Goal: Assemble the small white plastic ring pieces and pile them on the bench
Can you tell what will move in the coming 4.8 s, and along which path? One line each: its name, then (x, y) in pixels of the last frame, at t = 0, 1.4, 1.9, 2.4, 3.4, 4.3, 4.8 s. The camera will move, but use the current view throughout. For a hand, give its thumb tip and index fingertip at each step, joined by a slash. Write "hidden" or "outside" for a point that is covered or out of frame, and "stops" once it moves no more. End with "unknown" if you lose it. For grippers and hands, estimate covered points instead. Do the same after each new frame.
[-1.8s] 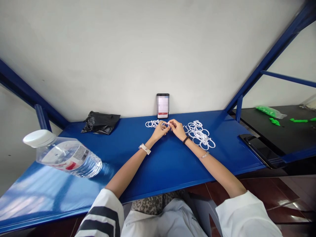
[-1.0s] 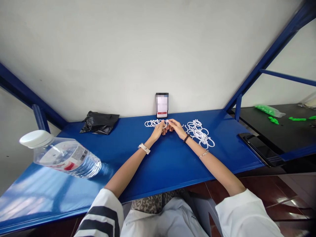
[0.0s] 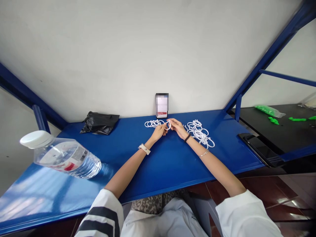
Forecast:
left hand: (168, 122)/(167, 130) (172, 127)/(168, 131) (172, 127)/(168, 131) (173, 128)/(168, 126) (169, 127)/(166, 129) (167, 122)/(166, 133) (168, 123)/(166, 132)
right hand: (170, 121)/(167, 121) (169, 123)/(168, 124) (169, 123)/(168, 124) (169, 122)/(167, 122) (168, 121)/(171, 127) stops

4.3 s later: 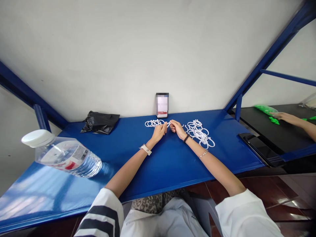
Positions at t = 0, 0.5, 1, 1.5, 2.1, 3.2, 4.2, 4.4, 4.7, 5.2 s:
left hand: (167, 122)/(166, 133) (168, 122)/(166, 131) (171, 128)/(167, 131) (169, 128)/(168, 129) (171, 126)/(165, 130) (168, 123)/(167, 126) (170, 124)/(167, 130) (168, 122)/(167, 131) (165, 120)/(168, 130) (163, 119)/(166, 129)
right hand: (169, 120)/(173, 126) (170, 120)/(173, 126) (168, 121)/(170, 126) (169, 120)/(170, 125) (170, 121)/(170, 123) (171, 120)/(170, 123) (169, 122)/(170, 124) (169, 122)/(171, 125) (168, 121)/(169, 124) (169, 122)/(167, 120)

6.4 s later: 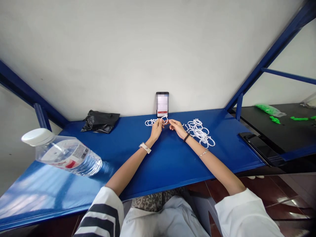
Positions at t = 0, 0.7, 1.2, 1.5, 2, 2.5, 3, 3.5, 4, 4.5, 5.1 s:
white plastic ring: (164, 120) (168, 125) (167, 126) (167, 124) (168, 125) (168, 125) (168, 125) (165, 125) (165, 127) (164, 125) (165, 123)
left hand: (162, 118)/(164, 124) (168, 122)/(166, 129) (169, 124)/(166, 133) (168, 122)/(166, 128) (170, 124)/(166, 123) (173, 128)/(167, 123) (172, 128)/(167, 124) (170, 127)/(165, 127) (167, 126)/(165, 130) (164, 121)/(162, 128) (168, 122)/(166, 126)

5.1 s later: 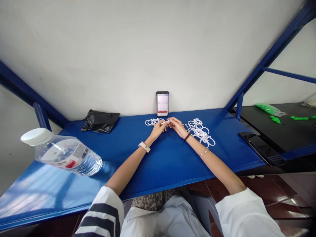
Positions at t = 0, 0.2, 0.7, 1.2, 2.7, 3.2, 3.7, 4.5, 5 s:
right hand: (170, 120)/(167, 120) (169, 121)/(167, 121) (169, 122)/(169, 122) (170, 119)/(168, 120) (166, 124)/(165, 120) (166, 125)/(166, 123) (170, 118)/(173, 126) (174, 116)/(171, 121) (171, 118)/(166, 118)

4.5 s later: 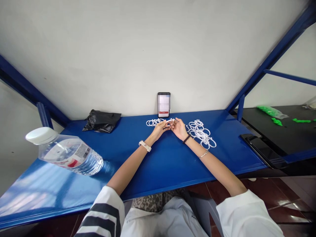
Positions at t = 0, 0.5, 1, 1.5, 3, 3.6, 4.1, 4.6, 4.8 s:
right hand: (175, 117)/(173, 122) (172, 119)/(167, 119) (172, 119)/(168, 120) (172, 120)/(172, 122) stops

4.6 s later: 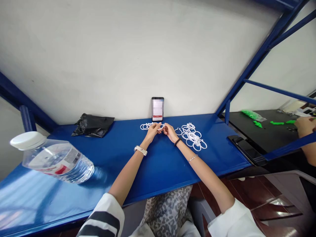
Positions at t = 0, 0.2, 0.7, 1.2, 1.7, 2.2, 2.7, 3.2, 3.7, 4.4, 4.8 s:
white plastic ring: (161, 127) (161, 127) (162, 127) (161, 128) (160, 126) (147, 133) stops
white plastic ring: (178, 132) (178, 132) (178, 132) (178, 132) (178, 132) (177, 132) (167, 131) (165, 130) stops
left hand: (162, 122)/(160, 128) (162, 122)/(160, 128) (163, 123)/(160, 128) (163, 123)/(159, 127) (161, 123)/(156, 125) (159, 128)/(162, 128) (170, 136)/(168, 133) (167, 133)/(165, 130) (164, 133)/(165, 129) (166, 132)/(165, 126) (164, 125)/(163, 129)
right hand: (164, 122)/(165, 128) (164, 123)/(165, 128) (165, 123)/(165, 128) (165, 125)/(166, 129) (164, 126)/(163, 130) (179, 129)/(174, 126) (169, 131)/(167, 130) (168, 130)/(166, 128) (165, 132)/(164, 130) (167, 128)/(165, 128) (166, 128)/(166, 128)

